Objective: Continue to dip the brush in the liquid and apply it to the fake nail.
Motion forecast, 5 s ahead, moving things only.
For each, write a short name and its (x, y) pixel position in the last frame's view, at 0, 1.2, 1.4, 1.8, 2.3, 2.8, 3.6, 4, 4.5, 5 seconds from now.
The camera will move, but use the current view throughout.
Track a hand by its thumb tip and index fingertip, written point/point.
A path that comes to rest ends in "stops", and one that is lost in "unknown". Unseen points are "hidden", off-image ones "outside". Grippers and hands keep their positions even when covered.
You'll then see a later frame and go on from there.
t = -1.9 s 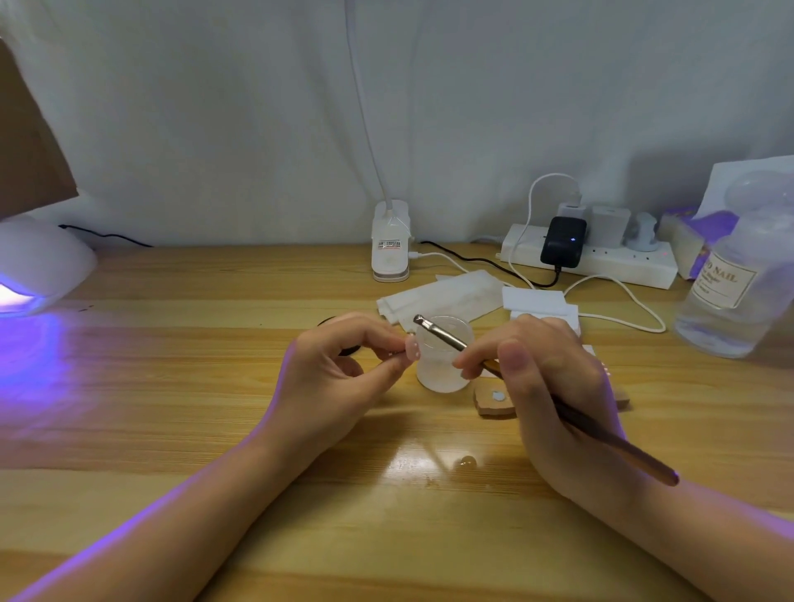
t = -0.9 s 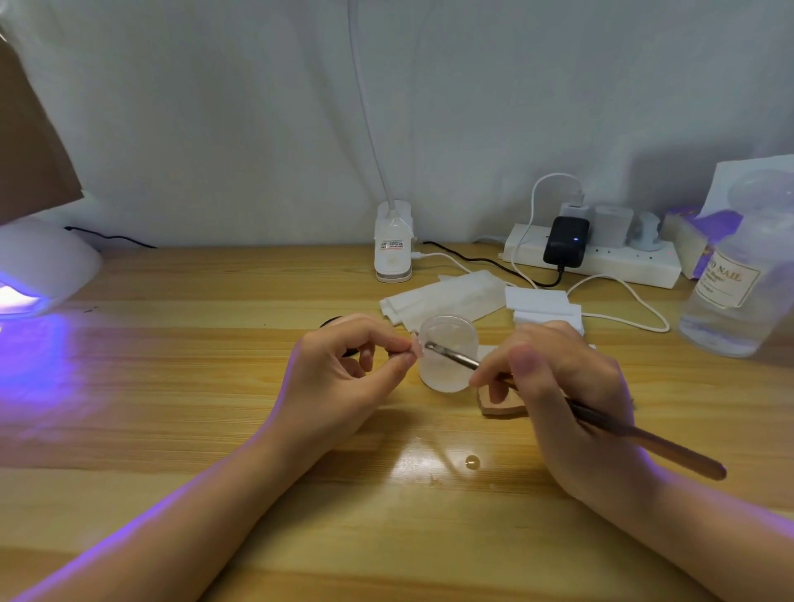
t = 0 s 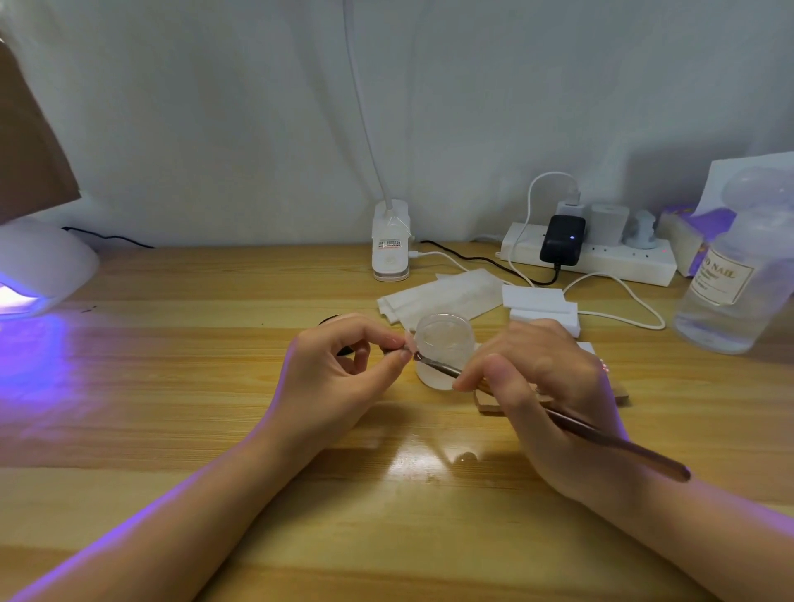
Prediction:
nail brush with brown handle: (552, 416) (535, 401) (564, 410) (551, 401) (548, 404) (560, 399) (588, 353) (513, 261) (476, 286) (477, 289)
right hand: (489, 346)/(457, 381) (493, 333)/(449, 362) (520, 326)/(462, 378) (501, 334)/(457, 368) (500, 327)/(448, 367) (515, 319)/(460, 365) (509, 294)/(486, 332) (438, 254)/(482, 275) (413, 297)/(458, 299) (416, 293)/(458, 298)

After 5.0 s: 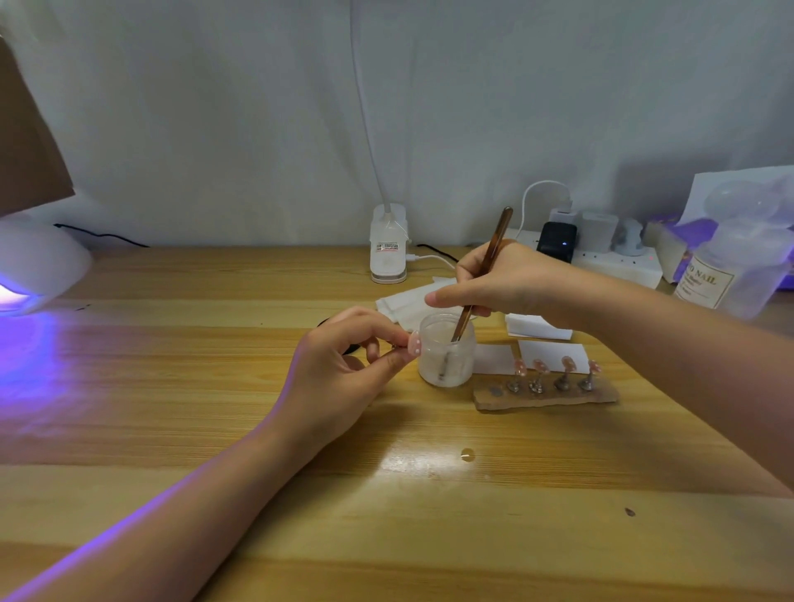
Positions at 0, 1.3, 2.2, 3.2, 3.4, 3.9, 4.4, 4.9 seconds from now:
nail brush with brown handle: (476, 292) (570, 405) (543, 397) (570, 409) (576, 375) (568, 385) (560, 394) (553, 394)
left hand: (422, 352)/(423, 348) (430, 357)/(431, 354) (428, 358)/(428, 355) (426, 355)/(429, 350) (424, 353)/(436, 346) (421, 355)/(435, 339) (420, 353)/(430, 324) (420, 354)/(428, 325)
right hand: (417, 295)/(458, 299) (524, 333)/(474, 366) (496, 339)/(457, 358) (490, 355)/(465, 368) (497, 347)/(490, 341) (470, 362)/(477, 333) (469, 359)/(471, 354) (462, 355)/(462, 351)

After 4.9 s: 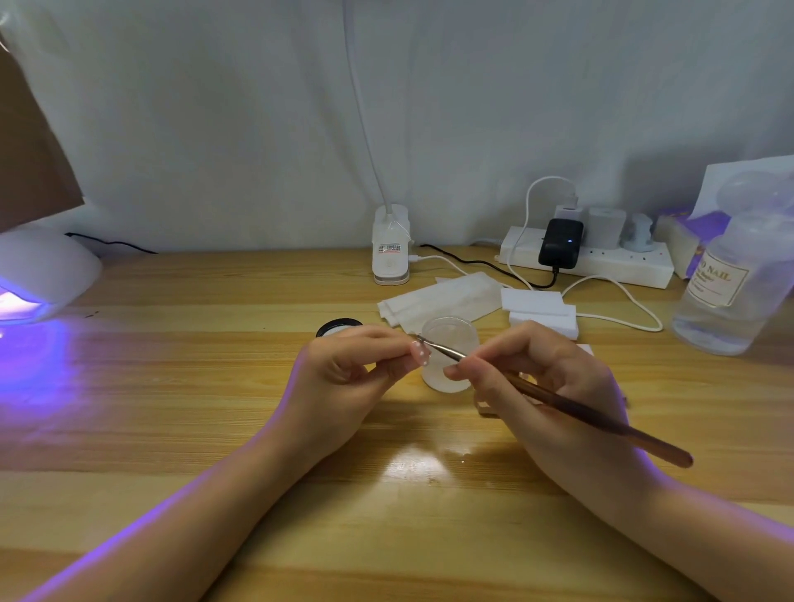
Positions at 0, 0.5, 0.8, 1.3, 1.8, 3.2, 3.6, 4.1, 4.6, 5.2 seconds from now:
nail brush with brown handle: (553, 400) (569, 402) (580, 416) (560, 411) (554, 417) (565, 406) (580, 412) (567, 420) (585, 401) (591, 404)
left hand: (419, 358)/(427, 328) (418, 352)/(426, 323) (418, 352)/(427, 324) (428, 358)/(429, 355) (427, 363)/(427, 354) (427, 357)/(429, 353) (424, 360)/(431, 345) (423, 372)/(436, 360) (424, 376)/(438, 367) (433, 380)/(440, 370)
right hand: (459, 359)/(459, 355) (461, 359)/(474, 359) (486, 357)/(479, 391) (480, 356)/(471, 365) (478, 357)/(463, 377) (492, 342)/(470, 370) (500, 344)/(479, 376) (476, 360)/(468, 386) (525, 339)/(478, 389) (527, 332)/(481, 388)

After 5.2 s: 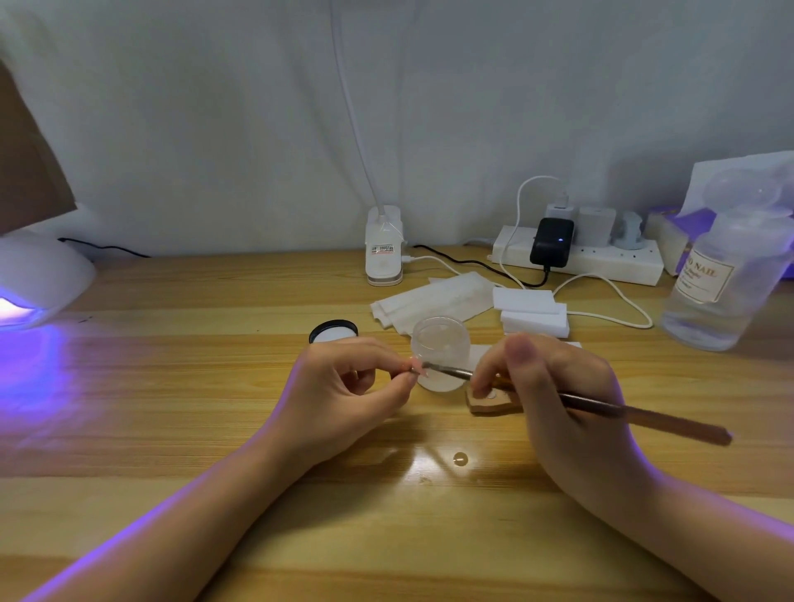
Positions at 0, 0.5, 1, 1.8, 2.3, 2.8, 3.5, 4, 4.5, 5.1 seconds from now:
nail brush with brown handle: (576, 401) (570, 398) (561, 395) (611, 397) (531, 383) (541, 390) (564, 366) (550, 380) (561, 376) (560, 383)
pink fake nail on metal peg: (417, 366) (417, 365) (417, 365) (416, 357) (440, 363) (456, 368) (495, 364) (492, 378) (487, 381) (487, 381)
left hand: (424, 380)/(431, 370) (416, 372)/(430, 364) (420, 367)/(430, 350) (422, 362)/(427, 333) (455, 381)/(452, 367) (458, 390)/(464, 378) (475, 426)/(480, 398) (473, 424)/(480, 407) (468, 425)/(479, 409) (464, 423)/(477, 408)
right hand: (513, 331)/(470, 387) (513, 331)/(463, 372) (507, 331)/(460, 373) (580, 326)/(488, 368) (438, 388)/(460, 331) (445, 383)/(470, 338) (479, 375)/(494, 344) (477, 393)/(489, 360) (493, 388)/(505, 360) (497, 382)/(505, 361)

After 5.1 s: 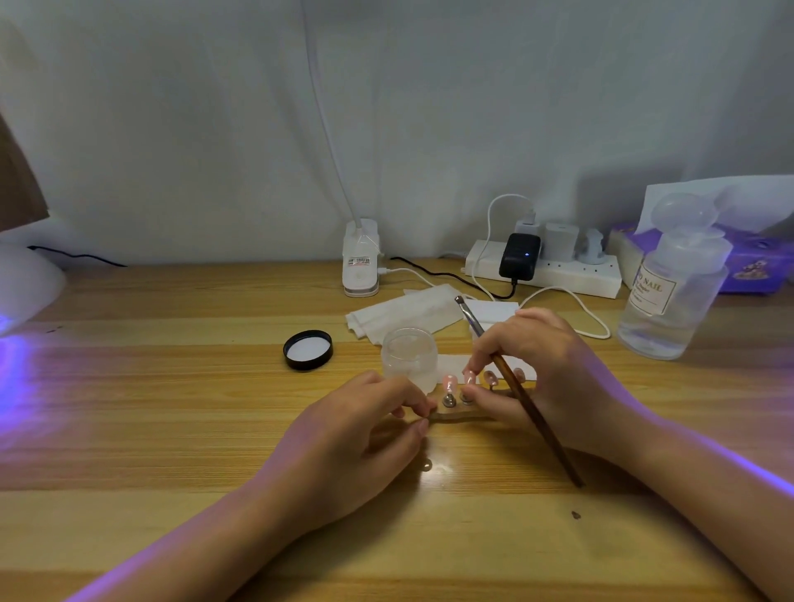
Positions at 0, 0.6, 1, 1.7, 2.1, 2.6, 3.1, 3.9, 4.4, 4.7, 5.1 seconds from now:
nail brush with brown handle: (519, 391) (534, 360) (477, 271) (433, 291) (489, 276) (528, 268) (576, 420) (559, 426) (579, 437) (566, 424) (565, 431)
pink fake nail on metal peg: (449, 390) (449, 390) (436, 393) (423, 397) (415, 398) stops
wooden nail holder with fake nails: (499, 403) (499, 403) (478, 398) (465, 400) (462, 407) stops
left hand: (427, 430)/(441, 415) (424, 431)/(438, 417) (425, 426)/(431, 420) (414, 417)/(406, 422) (408, 414)/(396, 421) (416, 427)/(396, 416) (420, 433)/(407, 405) stops
right hand: (461, 391)/(469, 370) (469, 339)/(462, 323) (423, 260)/(439, 280) (381, 293)/(412, 300) (451, 250)/(474, 274) (498, 233)/(507, 260) (527, 357)/(494, 392) (525, 365)/(483, 400) (540, 365)/(493, 414) (530, 360)/(486, 406) (530, 366)/(485, 409)

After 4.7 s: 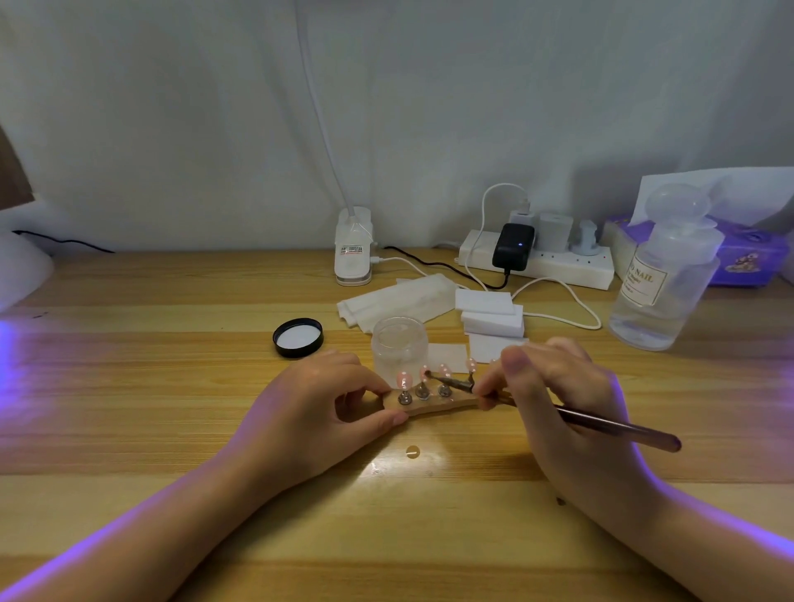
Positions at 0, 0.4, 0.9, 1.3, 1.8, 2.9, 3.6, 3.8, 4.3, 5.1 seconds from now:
nail brush with brown handle: (552, 411) (551, 417) (579, 430) (571, 460) (579, 467) (560, 436) (570, 422) (578, 429) (582, 387) (497, 391)
wooden nail holder with fake nails: (448, 396) (448, 396) (439, 382) (437, 382) (438, 382) (438, 384) (437, 385) (438, 385) (448, 399) (449, 404)
left hand: (408, 416)/(399, 398) (408, 416)/(399, 398) (405, 407)/(381, 388) (405, 408)/(377, 391) (406, 410)/(377, 393) (404, 412)/(377, 396) (405, 413)/(378, 398) (406, 412)/(381, 401) (403, 421)/(388, 402) (405, 425)/(399, 407)
right hand: (518, 347)/(474, 393) (517, 352)/(472, 396) (545, 353)/(497, 387) (512, 375)/(489, 409) (520, 378)/(491, 416) (524, 361)/(482, 396) (547, 347)/(484, 392) (542, 350)/(486, 405) (529, 337)/(503, 370) (444, 397)/(442, 369)

